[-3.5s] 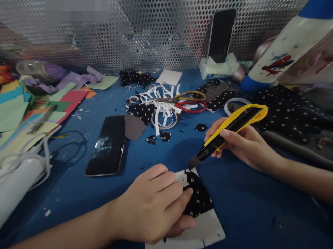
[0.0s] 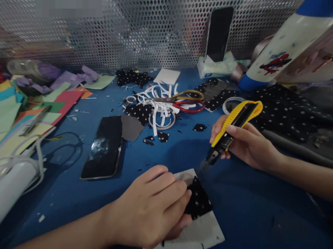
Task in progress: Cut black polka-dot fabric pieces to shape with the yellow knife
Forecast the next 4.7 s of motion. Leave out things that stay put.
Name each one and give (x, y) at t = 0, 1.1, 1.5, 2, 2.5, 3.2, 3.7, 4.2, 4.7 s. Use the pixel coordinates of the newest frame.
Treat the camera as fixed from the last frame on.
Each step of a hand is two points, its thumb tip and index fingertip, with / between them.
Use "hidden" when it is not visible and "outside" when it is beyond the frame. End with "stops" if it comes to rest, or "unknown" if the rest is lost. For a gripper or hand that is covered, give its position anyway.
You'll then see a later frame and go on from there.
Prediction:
yellow utility knife: (233, 129) (273, 156) (282, 159) (263, 138) (274, 157) (277, 142) (272, 139) (264, 146) (255, 142)
left hand: (189, 211)/(192, 195) (191, 214)/(197, 192) (191, 208)/(195, 189) (189, 208)/(195, 187) (189, 206)/(193, 188) (189, 204)/(193, 190) (189, 206)/(193, 190) stops
right hand: (224, 129)/(216, 134) (241, 175)/(230, 168) (217, 196)/(208, 179) (213, 177)/(212, 171) (212, 181)/(212, 177) (213, 175)/(213, 171) (212, 175)/(213, 170) (212, 182)/(210, 173) (208, 181)/(207, 172)

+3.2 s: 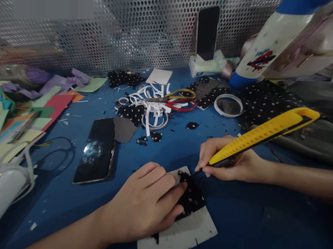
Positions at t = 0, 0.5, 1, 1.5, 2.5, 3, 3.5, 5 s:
yellow utility knife: (260, 136) (255, 133) (249, 140) (241, 137) (243, 141) (250, 145) (248, 136) (259, 134)
right hand: (203, 172)/(203, 168) (203, 172)/(203, 167) (202, 179)/(201, 170) (198, 177)/(198, 169) (197, 180)/(196, 173) (195, 182)/(194, 178) (200, 174)/(199, 168) (203, 172)/(203, 168)

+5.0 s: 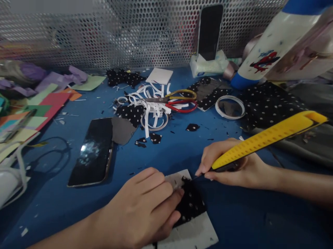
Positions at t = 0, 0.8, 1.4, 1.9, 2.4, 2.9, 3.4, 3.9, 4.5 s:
yellow utility knife: (264, 139) (260, 139) (264, 143) (283, 138) (260, 145) (262, 144) (253, 146) (258, 148) (252, 146)
right hand: (204, 177)/(205, 173) (204, 177)/(204, 172) (201, 180)/(202, 176) (206, 175)/(208, 170) (202, 184)/(202, 179) (202, 183)/(203, 176) (199, 184)/(198, 179) stops

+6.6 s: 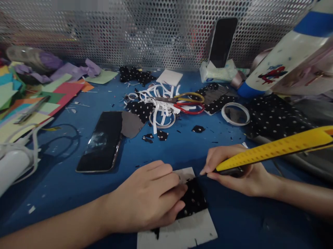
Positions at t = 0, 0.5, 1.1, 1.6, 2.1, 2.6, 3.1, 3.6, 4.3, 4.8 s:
yellow utility knife: (275, 149) (270, 148) (262, 142) (269, 143) (262, 143) (280, 163) (261, 148) (282, 166) (263, 146) (272, 145)
right hand: (209, 175)/(211, 175) (208, 177)/(208, 173) (206, 175)/(207, 172) (211, 175)/(212, 170) (208, 178)/(208, 172) (208, 184)/(207, 183) (206, 180)/(207, 173) (208, 185)/(208, 182) (206, 176)/(207, 172) (210, 176)/(211, 171)

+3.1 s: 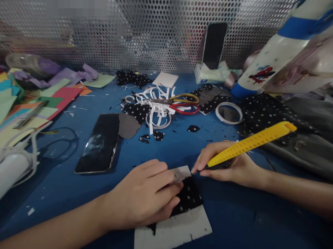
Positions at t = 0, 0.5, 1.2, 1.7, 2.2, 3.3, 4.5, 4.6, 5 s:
yellow utility knife: (249, 144) (266, 160) (250, 142) (258, 140) (262, 148) (268, 161) (255, 144) (267, 143) (260, 142)
right hand: (200, 176)/(200, 170) (202, 181)/(201, 178) (199, 173)/(200, 169) (203, 173)/(204, 168) (202, 177)/(202, 174) (204, 177)/(206, 176) (201, 178)/(202, 175) (202, 175)/(204, 171) (201, 170)/(202, 168)

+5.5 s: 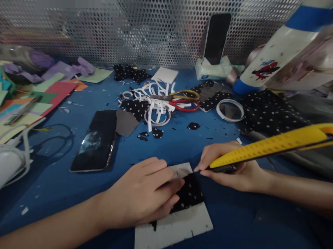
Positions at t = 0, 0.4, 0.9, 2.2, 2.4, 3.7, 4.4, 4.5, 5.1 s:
yellow utility knife: (271, 148) (263, 137) (277, 139) (278, 154) (277, 156) (271, 163) (274, 176) (273, 175) (278, 204)
right hand: (203, 172)/(205, 170) (203, 169)/(204, 165) (206, 166)/(208, 164) (198, 172)/(199, 174) (197, 174)/(199, 176) (198, 175)/(207, 174) (200, 180)/(211, 180) (200, 181)/(212, 182) (202, 185)/(209, 188)

